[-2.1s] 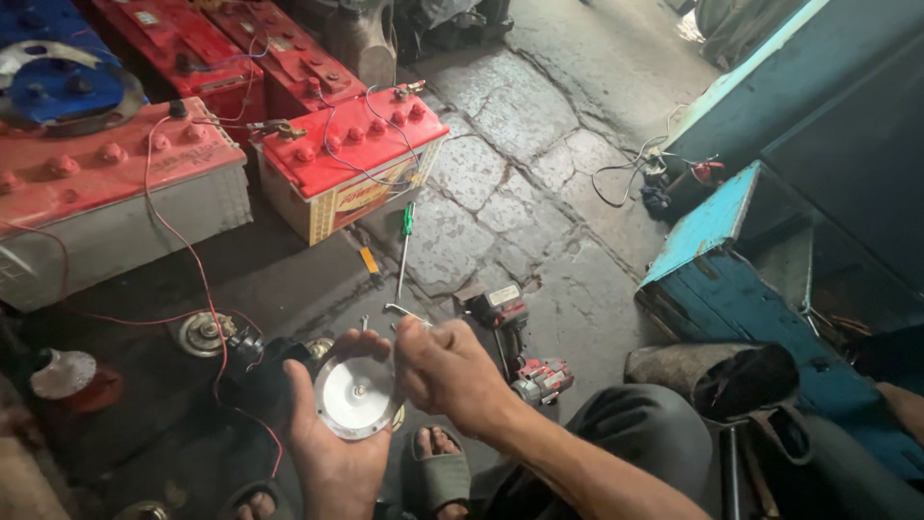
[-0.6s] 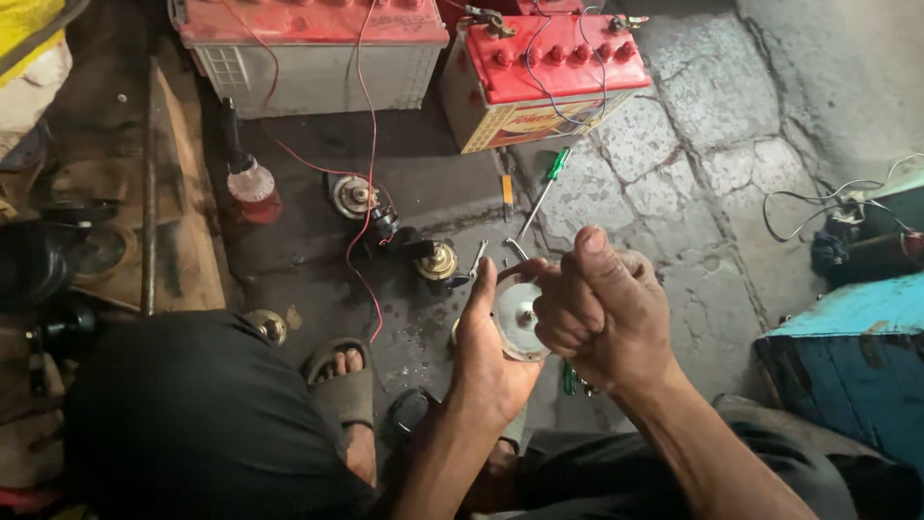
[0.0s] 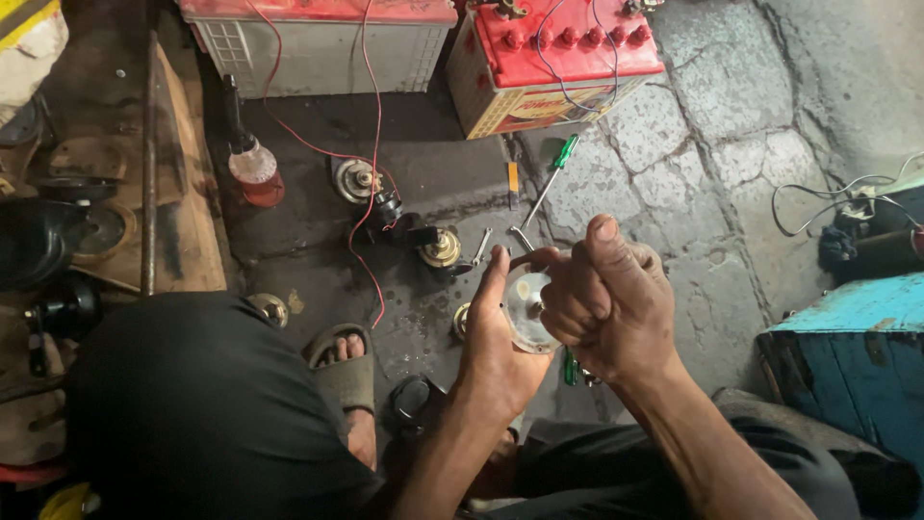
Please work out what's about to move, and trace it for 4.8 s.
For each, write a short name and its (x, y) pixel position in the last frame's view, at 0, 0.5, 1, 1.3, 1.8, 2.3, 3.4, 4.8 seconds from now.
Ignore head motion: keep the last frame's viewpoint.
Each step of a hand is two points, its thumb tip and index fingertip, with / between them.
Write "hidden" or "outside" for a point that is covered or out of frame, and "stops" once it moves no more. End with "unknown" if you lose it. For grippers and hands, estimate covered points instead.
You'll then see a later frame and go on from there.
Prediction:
silver horn diaphragm disc: (531, 309) (533, 310) (532, 309) (528, 308) (518, 309) (509, 314) (520, 315) (415, 258)
dark green scouring pad: hidden hidden (578, 274) (534, 298) (533, 294) (508, 311) (523, 336) (529, 358)
left hand: (491, 251)/(547, 256) (494, 250)/(548, 253) (498, 244)/(550, 238) (489, 252)/(538, 249) (488, 259)/(532, 257) (486, 252)/(530, 256) (483, 254)/(535, 267) (379, 211)/(420, 210)
right hand: (617, 219)/(616, 304) (617, 221)/(613, 310) (638, 237)/(574, 247) (559, 321)/(541, 289) (566, 329)/(535, 291) (544, 339)/(518, 311) (553, 388)/(544, 383) (471, 446)/(471, 447)

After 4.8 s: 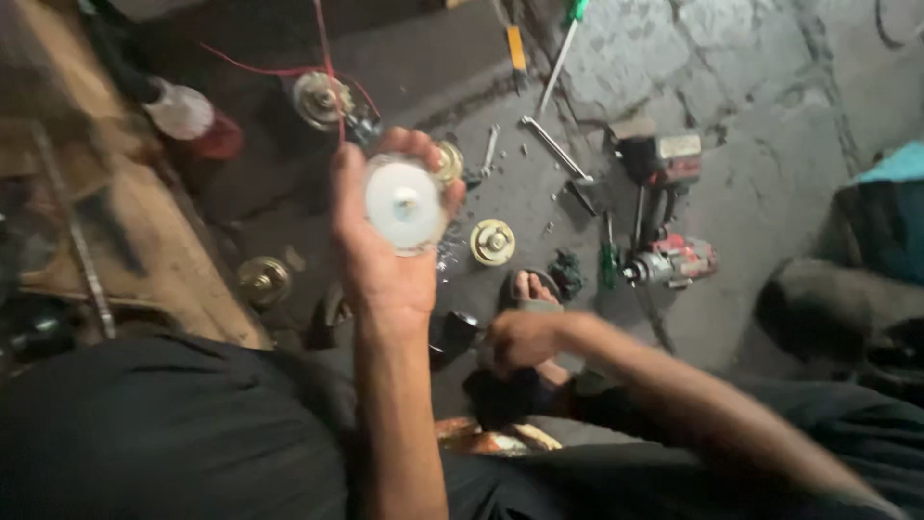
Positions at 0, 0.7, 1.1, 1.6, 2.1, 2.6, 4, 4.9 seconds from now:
silver horn diaphragm disc: (403, 205) (457, 211) (485, 215) (494, 230) (490, 224) (485, 218) (412, 192) (415, 186)
dark blue rag: (508, 393) (430, 234) (459, 280) (717, 236) (470, 232) (639, 77) (509, 309) (494, 381)
left hand: (344, 155)/(398, 142) (424, 175)/(469, 157) (403, 167)/(482, 155) (440, 159)/(521, 164) (473, 186)/(531, 175) (426, 168)/(496, 163) (369, 140)/(408, 133) (340, 141)/(394, 118)
right hand: (513, 373)/(513, 374) (485, 269)/(490, 253) (518, 317)/(472, 276) (744, 142)/(727, 58) (481, 272)/(489, 229) (642, 74)/(634, 71) (473, 312)/(485, 295) (483, 255)/(492, 221)

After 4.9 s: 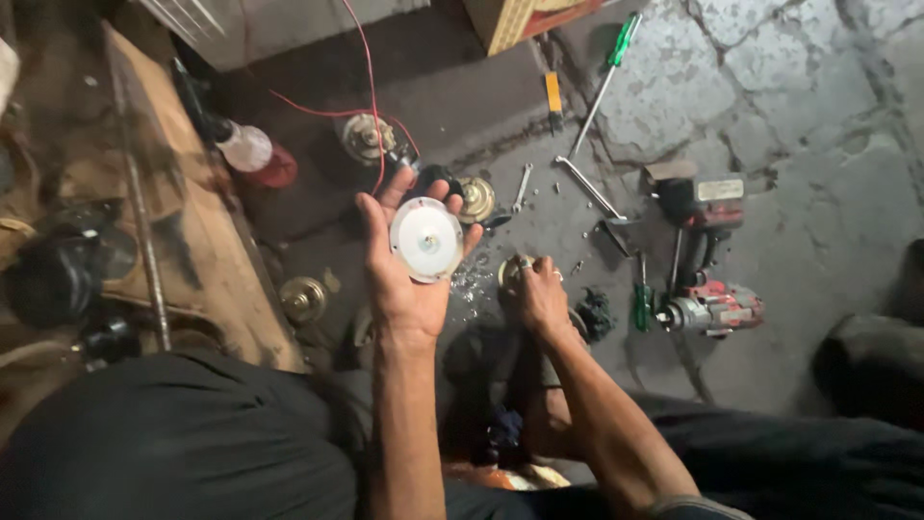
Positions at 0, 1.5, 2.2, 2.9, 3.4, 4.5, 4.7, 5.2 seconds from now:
silver horn diaphragm disc: (427, 240) (436, 248) (555, 347) (570, 347) (320, 403) (511, 485) (548, 462) outside
round brass horn housing: (515, 276) (579, 277) (580, 457) (660, 496) (543, 427) stops
left hand: (358, 203)/(409, 179) (377, 231)/(413, 171) (465, 307)/(573, 260) (481, 343)/(549, 258) outside/(259, 302) (476, 420)/(547, 333) (563, 481)/(572, 351) (274, 416)/(324, 268)
right hand: (507, 293)/(516, 259) (610, 307)/(623, 303) (612, 485)/(624, 484) (787, 429)/(744, 367) (535, 285)/(542, 240) outside/(420, 504) (564, 513)/(500, 445) (527, 518)/(590, 478)

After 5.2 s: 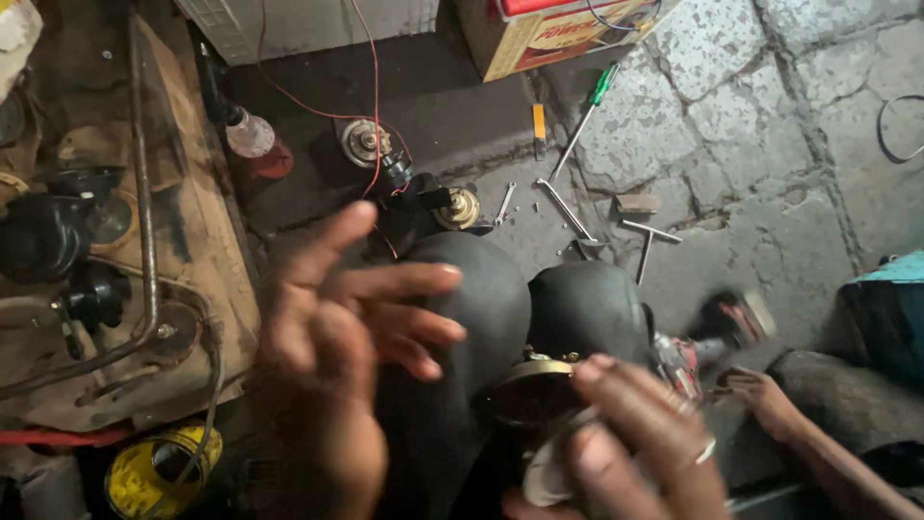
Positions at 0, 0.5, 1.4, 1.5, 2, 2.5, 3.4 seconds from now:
silver horn diaphragm disc: (566, 459) (519, 416) (520, 388) (513, 377) (528, 371) (527, 367) (530, 363)
left hand: (326, 308)/(357, 205) (344, 288)/(348, 235) (434, 326)/(527, 304) (419, 323)/(514, 296) (460, 317)/(540, 285) (462, 314)/(529, 276) (460, 314)/(526, 275)
right hand: (519, 466)/(598, 405) (511, 424)/(498, 385) (520, 514)/(527, 359) (532, 464)/(529, 359) (538, 395)/(534, 349) (514, 439)/(516, 301) (515, 441)/(530, 294)

